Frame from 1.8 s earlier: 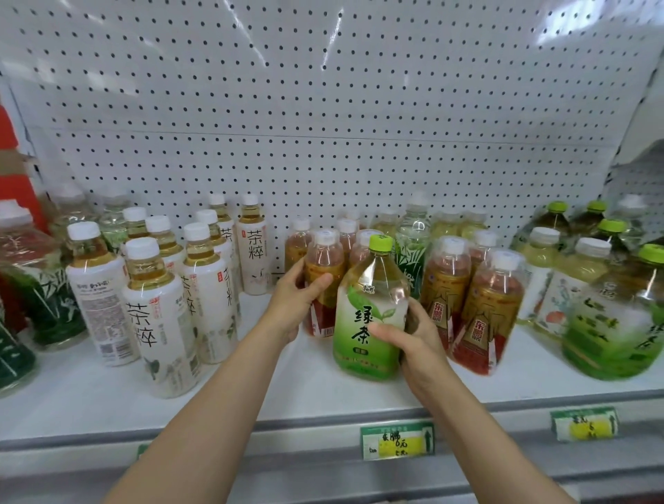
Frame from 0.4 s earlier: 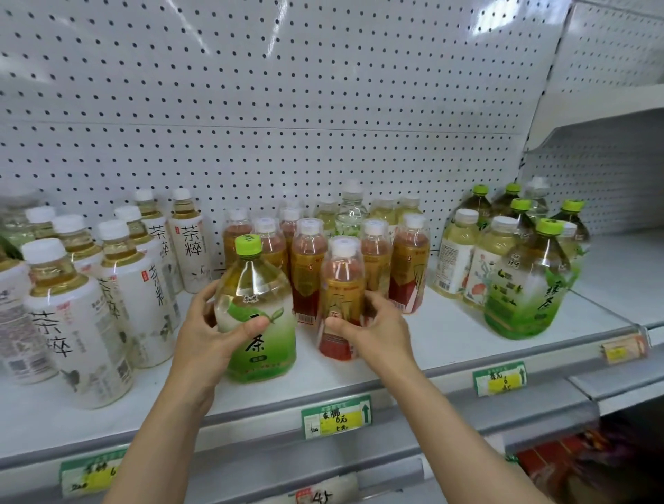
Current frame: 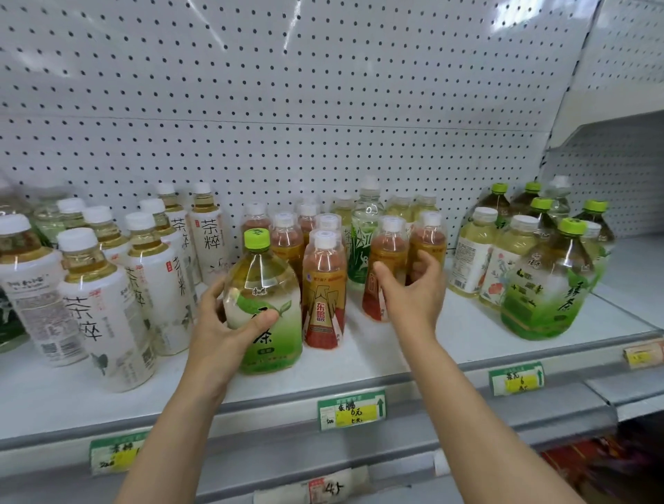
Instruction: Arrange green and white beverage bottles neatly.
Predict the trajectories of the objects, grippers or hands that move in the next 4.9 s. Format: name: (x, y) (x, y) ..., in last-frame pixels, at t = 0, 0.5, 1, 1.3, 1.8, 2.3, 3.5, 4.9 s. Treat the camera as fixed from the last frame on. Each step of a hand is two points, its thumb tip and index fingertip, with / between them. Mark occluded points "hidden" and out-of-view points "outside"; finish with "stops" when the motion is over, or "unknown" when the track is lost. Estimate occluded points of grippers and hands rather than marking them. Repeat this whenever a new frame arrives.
large green tea bottle: (262, 307) (255, 308) (242, 314) (291, 305) (304, 319) (304, 322) (345, 298) (617, 276)
gold and red drink bottle: (386, 268) (360, 295) (324, 287) stops
gold and red drink bottle: (427, 247) (427, 247) (426, 256) (425, 261) (372, 283) (365, 284) stops
green sports drink bottle: (365, 231) (365, 231) (365, 231) (365, 231) (365, 231) (373, 236) (503, 294) outside
left hand: (280, 317)/(236, 272) (257, 341)/(236, 297) (247, 344)/(226, 299) (305, 336)/(276, 296) (333, 358)/(280, 307) (333, 349)/(278, 308) (378, 326)/(325, 294) outside/(592, 262)
right hand: (371, 261)/(412, 253) (342, 310)/(382, 289) (391, 259)/(436, 250) (411, 275)/(433, 264) (357, 290)/(380, 280) (358, 250)/(370, 236) (489, 288)/(477, 289) outside

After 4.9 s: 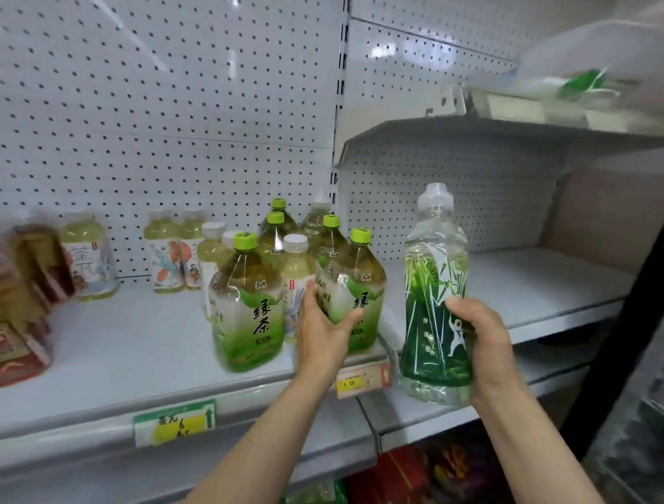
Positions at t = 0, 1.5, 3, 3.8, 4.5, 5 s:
large green tea bottle: (353, 294) (374, 284) (374, 284) (374, 284) hidden hidden
large green tea bottle: (247, 307) (247, 303) (284, 307) (284, 307) (284, 307) hidden
green sports drink bottle: (436, 299) (347, 298) (324, 323) (196, 327) (61, 310) outside
yellow fruit tea bottle: (296, 283) (296, 283) (278, 228) (133, 281) (120, 287) (120, 287)
left hand: (368, 306)/(317, 280) (264, 318)/(226, 290) (278, 197)/(274, 186) (123, 230)/(127, 220) (34, 207)/(53, 196) outside
right hand: (443, 306)/(422, 308) (349, 309)/(334, 300) (320, 335)/(315, 326) (178, 344)/(195, 323) (35, 337)/(59, 321) outside

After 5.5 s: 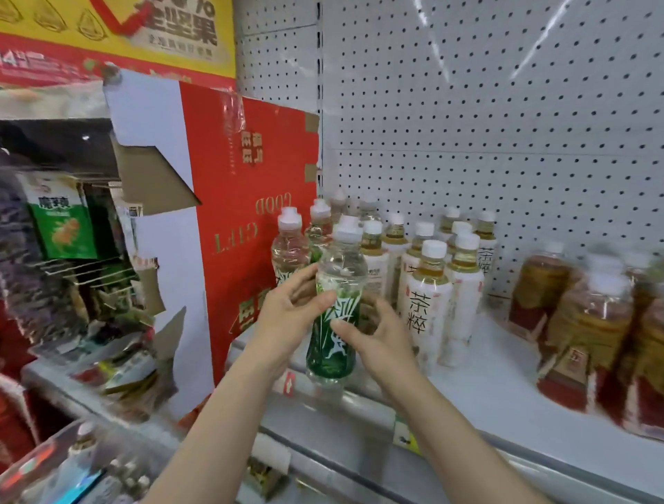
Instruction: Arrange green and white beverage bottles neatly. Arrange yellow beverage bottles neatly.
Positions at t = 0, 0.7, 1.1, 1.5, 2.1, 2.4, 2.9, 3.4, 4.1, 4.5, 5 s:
green sports drink bottle: (337, 303) (334, 284) stops
white-label tea bottle: (424, 307) (424, 307) (429, 305) (506, 310) (487, 272) (521, 231) stops
white-label tea bottle: (461, 299) (461, 299) (461, 299) (461, 299) (461, 299) (459, 297) (495, 282) (500, 277) (514, 237) stops
white-label tea bottle: (418, 255) (418, 255) (418, 255) (422, 267) (423, 265) (423, 267) (457, 282) (476, 269) stops
white-label tea bottle: (373, 262) (373, 262) (373, 262) (373, 262) (373, 262) (373, 262) (373, 262) (407, 279) (460, 307) (492, 307) (495, 304)
white-label tea bottle: (394, 249) (394, 249) (394, 249) (394, 249) (394, 249) (394, 249) (394, 249) (394, 249) (394, 249) (393, 265) (434, 300)
left hand: (336, 299)/(323, 263) (324, 282)/(307, 252) (414, 275)/(406, 246) (437, 255)/(407, 234) (430, 263)/(402, 239) (422, 275)/(398, 255) (458, 283)/(433, 262) (418, 242)/(376, 213) (474, 246)/(462, 229) (418, 241)/(377, 232) (457, 289)/(433, 265)
right hand: (331, 323)/(349, 294) (363, 299)/(375, 275) (405, 316)/(448, 288) (490, 311)/(528, 286) (476, 280)/(497, 259) (437, 308)/(479, 279) (474, 312)/(510, 287) (471, 300)/(518, 279) (445, 326)/(477, 294) (469, 321)/(504, 300) (474, 319)/(515, 298)

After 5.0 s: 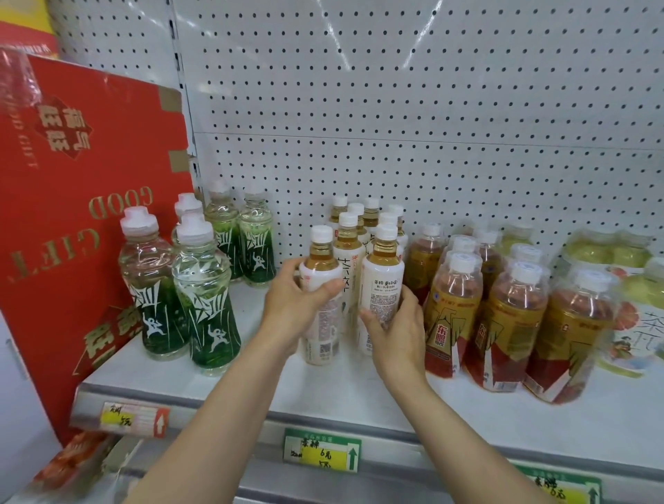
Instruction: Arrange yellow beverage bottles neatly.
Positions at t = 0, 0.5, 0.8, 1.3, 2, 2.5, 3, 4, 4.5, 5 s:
green sports drink bottle: (205, 296) (205, 296) (205, 296) (216, 291) (284, 298) (281, 290) (275, 281) (276, 282) (252, 264) (240, 249)
green sports drink bottle: (151, 284) (151, 284) (151, 284) (158, 283) (242, 276) (249, 269) (249, 269) (252, 269) (195, 265) (192, 261)
green sports drink bottle: (187, 211) (187, 211) (187, 211) (187, 211) (187, 211) (186, 255) (200, 247) (203, 216) stops
white-label tea bottle: (321, 296) (343, 295) (347, 288) stops
left hand: (341, 283)/(318, 259) (361, 280)/(329, 251) (206, 251)/(167, 230) (169, 300)/(152, 277) (257, 294)/(233, 273) (215, 270)/(172, 259) (207, 261)/(197, 249) (261, 290)/(246, 264) (204, 280)/(192, 260) (198, 280)/(191, 257)
right hand: (362, 310)/(397, 283) (377, 298)/(409, 269) (276, 294)/(303, 254) (201, 334)/(238, 304) (265, 325)/(316, 307) (265, 321)/(305, 303) (261, 312)/(298, 293) (268, 321)/(298, 289) (239, 295)/(270, 277) (231, 279)/(260, 260)

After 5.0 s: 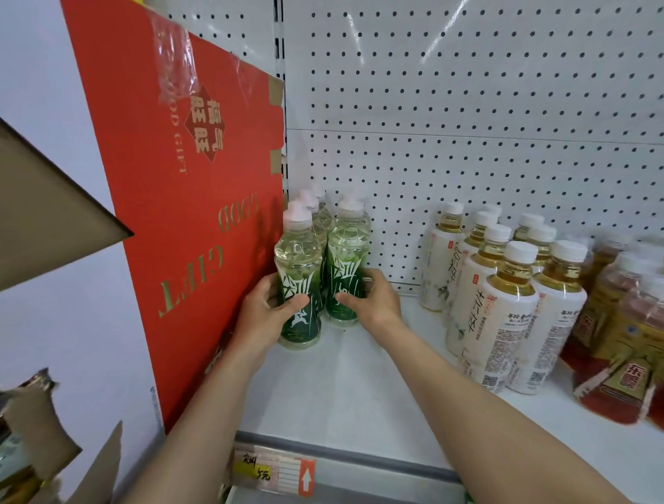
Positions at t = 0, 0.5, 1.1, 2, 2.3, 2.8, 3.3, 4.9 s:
white-label tea bottle: (546, 318) (546, 318) (546, 318) (539, 325) (540, 334) (535, 330) (553, 325) (553, 323)
white-label tea bottle: (500, 317) (500, 317) (500, 317) (487, 322) (430, 319) (409, 303) (432, 288) (441, 292)
left hand: (306, 298)/(294, 272) (305, 300)/(294, 272) (355, 282)/(309, 253) (513, 329)/(462, 295) (451, 327)/(413, 298) (415, 310)/(395, 281) (525, 267)/(472, 228) (437, 280)/(404, 257)
right hand: (333, 296)/(358, 273) (333, 296)/(357, 271) (420, 294)/(422, 277) (538, 332)/(557, 300) (545, 352)/(555, 307) (526, 343)/(554, 312) (542, 340)/(573, 310) (544, 337)/(577, 308)

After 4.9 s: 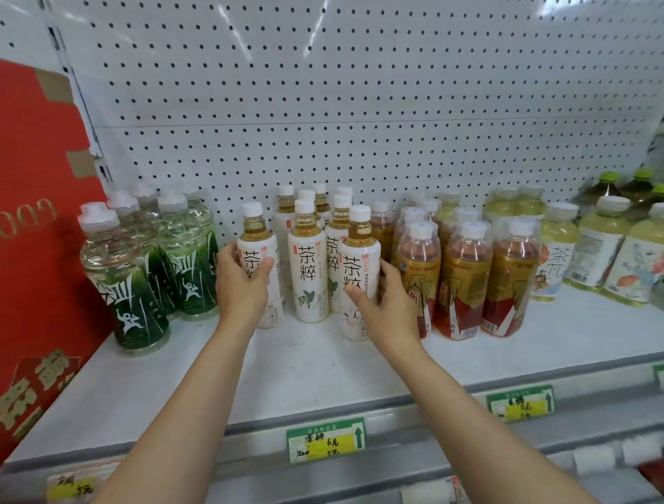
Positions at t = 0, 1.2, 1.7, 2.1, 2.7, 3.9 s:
left hand: (268, 257)/(238, 242) (503, 216)/(457, 200) outside outside outside outside
right hand: (348, 286)/(376, 257) outside/(636, 297) outside outside outside outside

